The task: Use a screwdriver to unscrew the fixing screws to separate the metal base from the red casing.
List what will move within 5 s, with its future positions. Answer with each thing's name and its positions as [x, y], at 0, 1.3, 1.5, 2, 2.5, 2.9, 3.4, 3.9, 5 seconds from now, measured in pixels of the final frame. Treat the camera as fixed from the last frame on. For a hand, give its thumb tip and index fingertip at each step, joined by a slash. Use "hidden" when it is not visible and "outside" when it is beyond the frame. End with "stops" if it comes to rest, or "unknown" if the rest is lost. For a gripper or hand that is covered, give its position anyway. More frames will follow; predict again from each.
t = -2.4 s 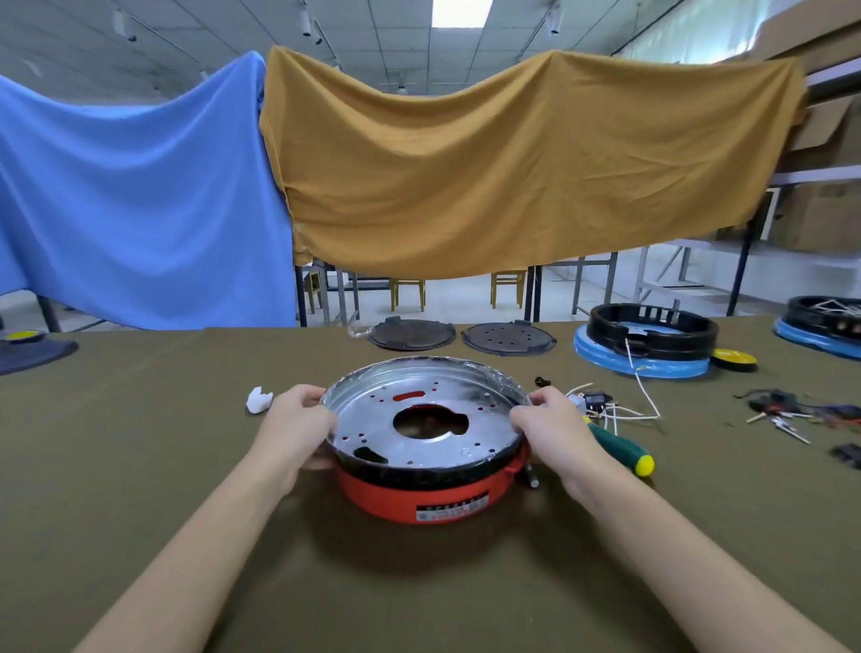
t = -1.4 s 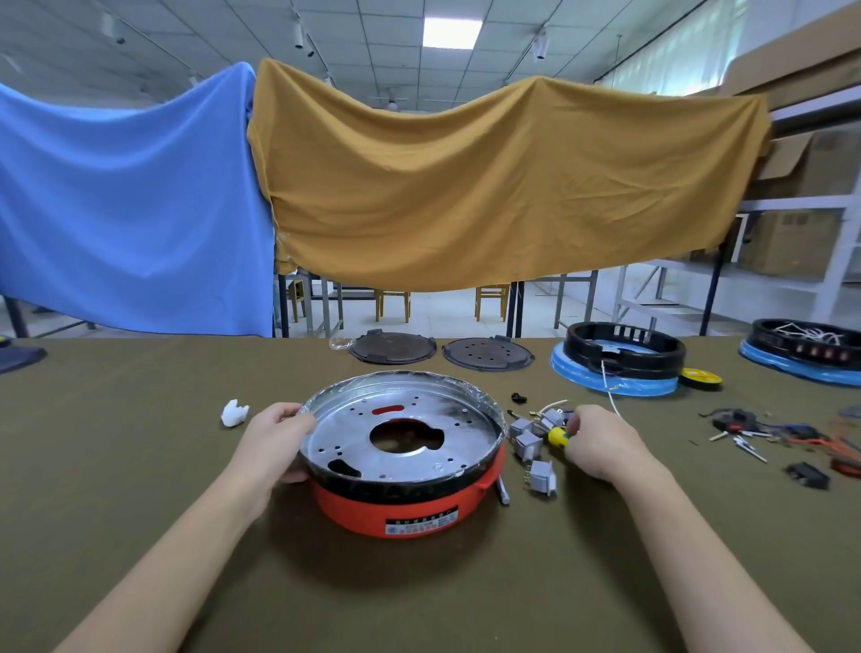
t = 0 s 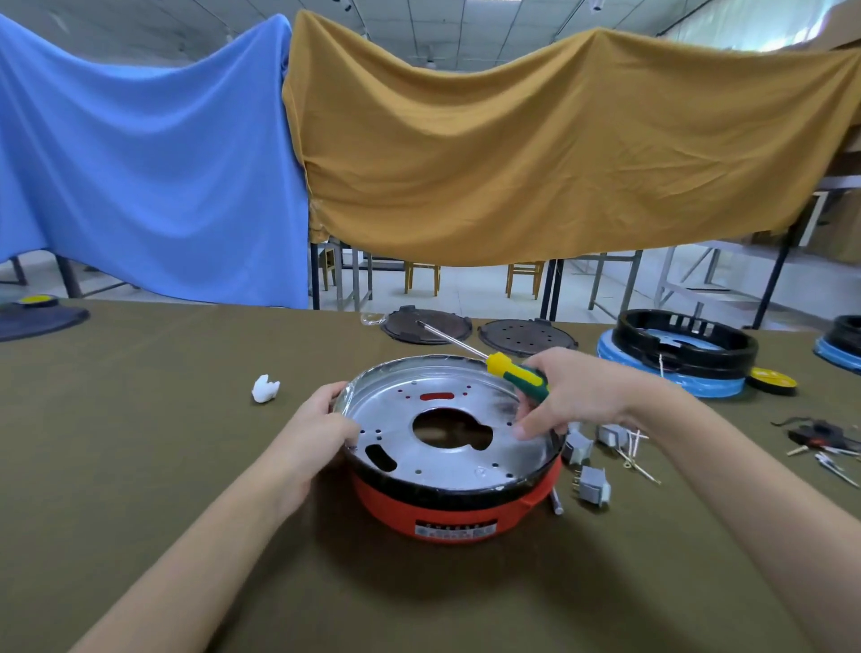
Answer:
red casing with metal base: [452, 444] [451, 443] [449, 434] [430, 437] stops
green and yellow screwdriver: [509, 370] [512, 374] [531, 345] [538, 325] [540, 308] [546, 305] [539, 311] [531, 314] [546, 315]
left hand: [348, 450]/[366, 395] [352, 447]/[375, 392] [343, 423]/[365, 375] [341, 401]/[371, 365] [472, 451]/[445, 385] [479, 458]/[476, 389] [482, 462]/[485, 401] stops
right hand: [514, 435]/[527, 410] [531, 409]/[538, 400] [531, 387]/[542, 380] [544, 346]/[544, 330] [555, 267]/[572, 258] [535, 256]/[542, 228] [526, 266]/[530, 240] [527, 265]/[517, 248] [538, 263]/[538, 260]

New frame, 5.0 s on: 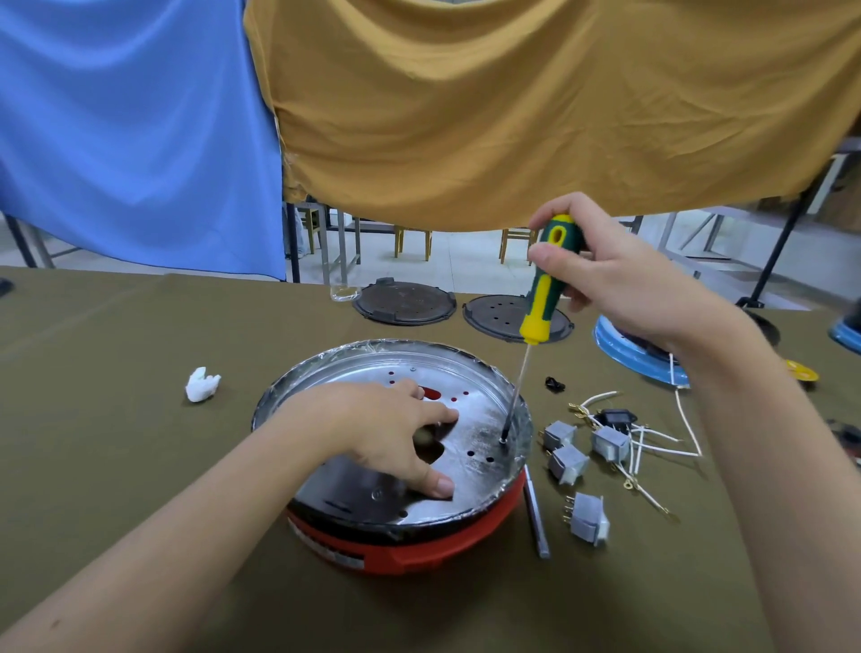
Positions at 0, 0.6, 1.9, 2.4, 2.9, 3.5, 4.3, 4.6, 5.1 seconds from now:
green and yellow screwdriver: [540, 314] [537, 316] [522, 316] [531, 316] [535, 315] [536, 315] [530, 317] stops
right hand: [531, 239]/[532, 234] [510, 238]/[549, 247] [508, 254]/[496, 214] [514, 240]/[518, 205] [520, 242]/[527, 201] [535, 233]/[534, 202] [495, 230]/[509, 202] [514, 233]/[520, 221] [499, 222]/[513, 212]

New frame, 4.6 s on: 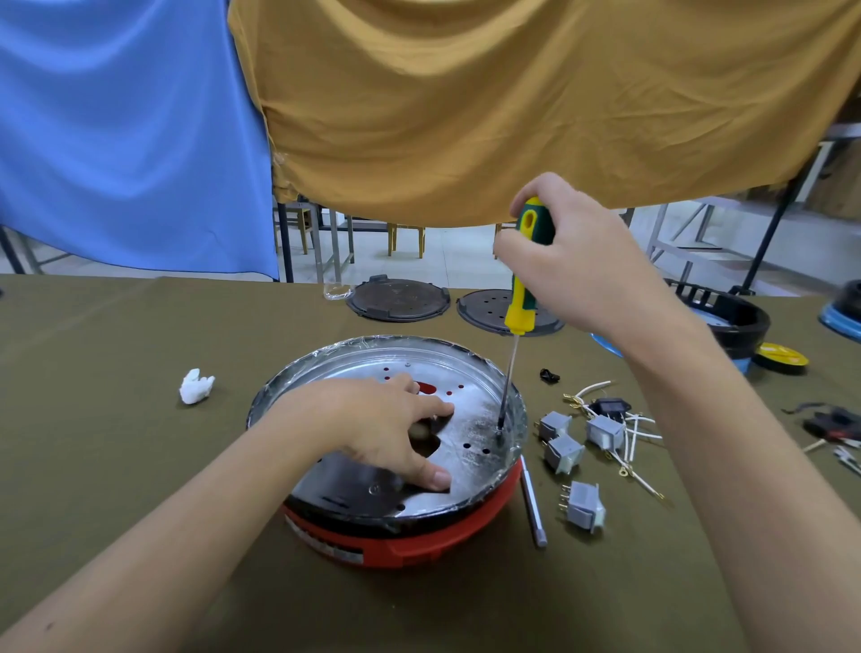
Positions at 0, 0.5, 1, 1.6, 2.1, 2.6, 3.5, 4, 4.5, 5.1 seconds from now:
left hand: [450, 484]/[455, 403] [450, 485]/[455, 402] [450, 484]/[455, 403] [450, 484]/[455, 402] [451, 483]/[456, 402] [450, 483]/[456, 402] [450, 484]/[456, 402] [451, 484]/[455, 402] [451, 482]/[457, 402] [479, 461]/[485, 407]
right hand: [503, 224]/[509, 212] [487, 214]/[502, 204] [490, 212]/[512, 202] [513, 217]/[504, 188] [509, 215]/[505, 194] [528, 212]/[508, 194] [517, 218]/[500, 191] [518, 216]/[502, 198] [500, 219]/[496, 205] [492, 220]/[490, 201]

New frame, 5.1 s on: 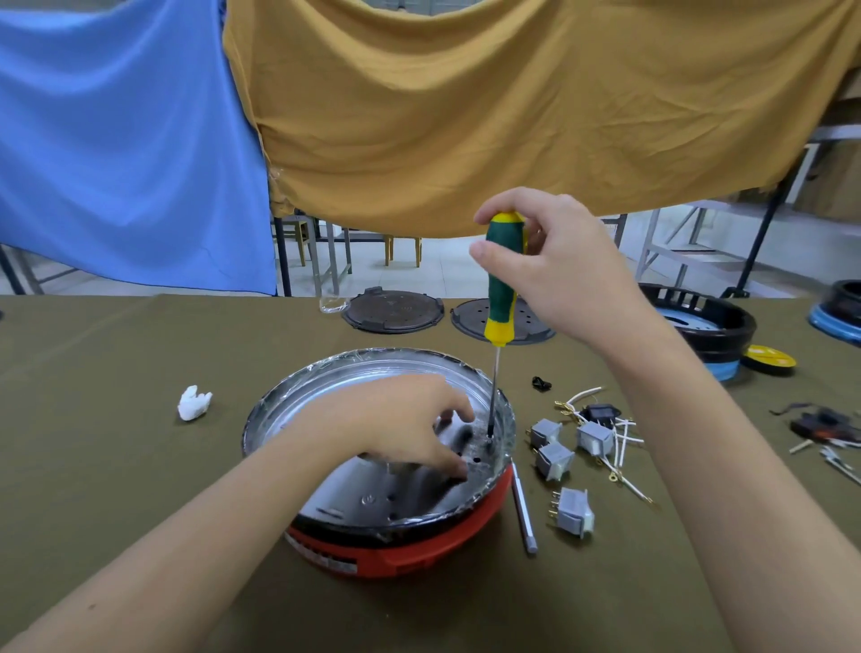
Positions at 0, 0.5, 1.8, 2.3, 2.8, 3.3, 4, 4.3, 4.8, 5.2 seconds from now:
red casing with metal base: [381, 460] [382, 463] [382, 463] [382, 463] [390, 464] [385, 464] [358, 459] [362, 455] [396, 470] [400, 466]
green and yellow screwdriver: [500, 318] [503, 316] [554, 326] [539, 391] [609, 430] [619, 419] [539, 427] [538, 424] [566, 398] [560, 388]
small silver screw: [490, 438] [490, 435] hidden [483, 404] [543, 451] [601, 494] stops
left hand: [470, 470]/[476, 417] [493, 439]/[483, 432] [445, 385]/[451, 394] [484, 404]/[489, 424] [440, 462]/[423, 432] [413, 502]/[402, 485] [451, 440]/[408, 449] [313, 366]/[295, 362] [264, 454]/[247, 462] [303, 381]/[324, 374]
right hand: [474, 238]/[471, 219] [495, 236]/[481, 212] [591, 333]/[583, 342] [485, 412]/[497, 409] [598, 476]/[607, 477] [590, 455]/[602, 459] [489, 424]/[496, 446] [479, 434]/[504, 443] [521, 390]/[526, 409] [551, 400]/[553, 412]

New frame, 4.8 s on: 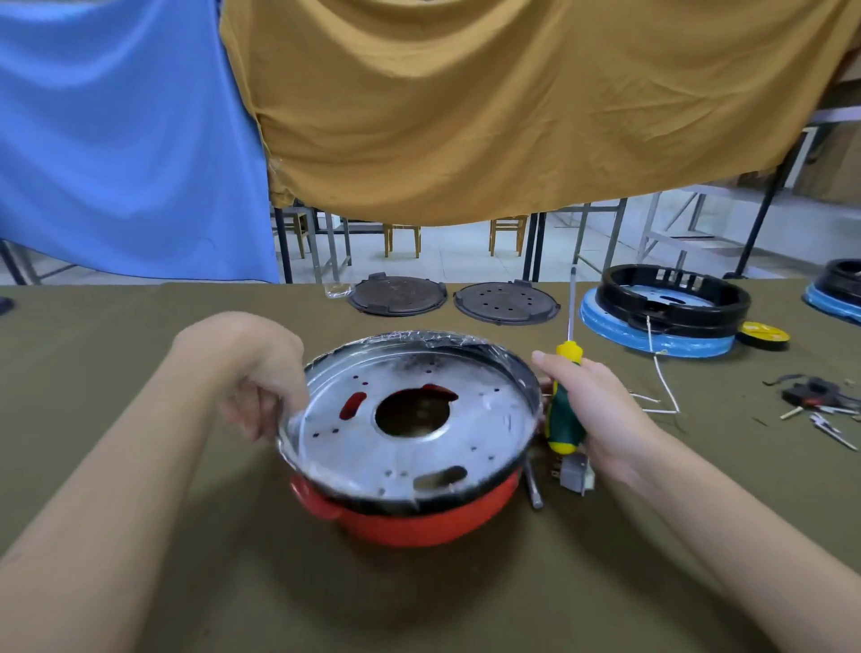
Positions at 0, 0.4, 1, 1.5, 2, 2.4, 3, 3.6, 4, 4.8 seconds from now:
red casing with metal base: [409, 434] [410, 436] [409, 404] [400, 422] stops
green and yellow screwdriver: [568, 366] [562, 358] [525, 277] [542, 278] [540, 286] [523, 285] [494, 276] stops
left hand: [283, 422]/[268, 430] [316, 356]/[335, 351] [293, 337]/[304, 345] [447, 393]/[432, 339] [467, 424]/[469, 376] stops
right hand: [525, 360]/[530, 377] [554, 369]/[556, 381] [539, 209]/[552, 218] [555, 208]/[576, 214] [543, 216]/[565, 218] [511, 226]/[532, 220] [468, 220]/[479, 186] [477, 237]/[478, 181] [464, 221]/[482, 174] [480, 225]/[473, 192]

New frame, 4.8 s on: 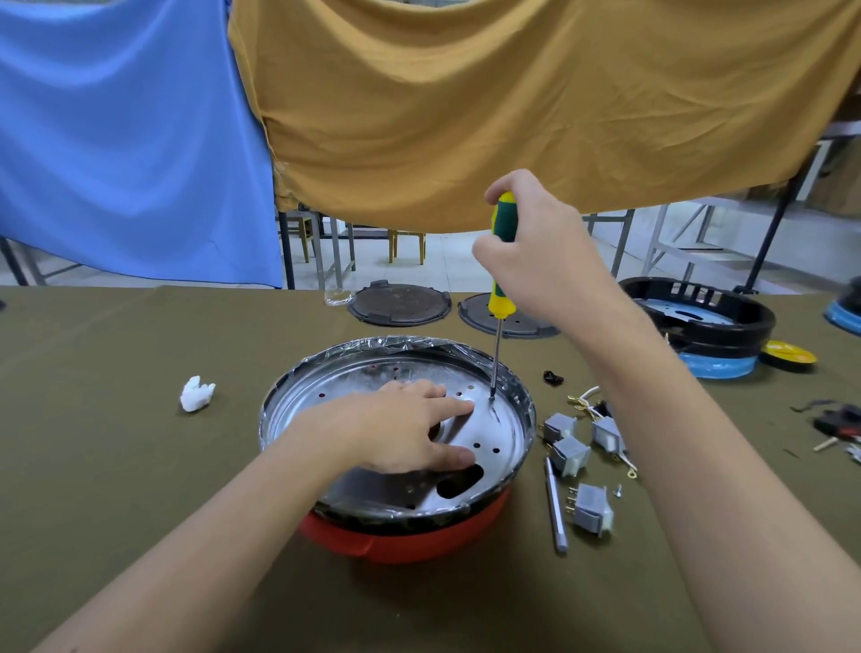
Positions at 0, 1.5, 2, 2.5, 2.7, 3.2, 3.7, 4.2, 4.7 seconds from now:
green and yellow screwdriver: [502, 294] [512, 290] [517, 290] [516, 290] [511, 289] [506, 287] [521, 290] stops
right hand: [490, 233]/[484, 197] [504, 228]/[507, 195] [511, 230]/[515, 193] [509, 236]/[510, 188] [476, 229]/[507, 199] [484, 221]/[501, 193] [503, 222]/[515, 199] [529, 220]/[534, 187] [519, 217]/[512, 196]

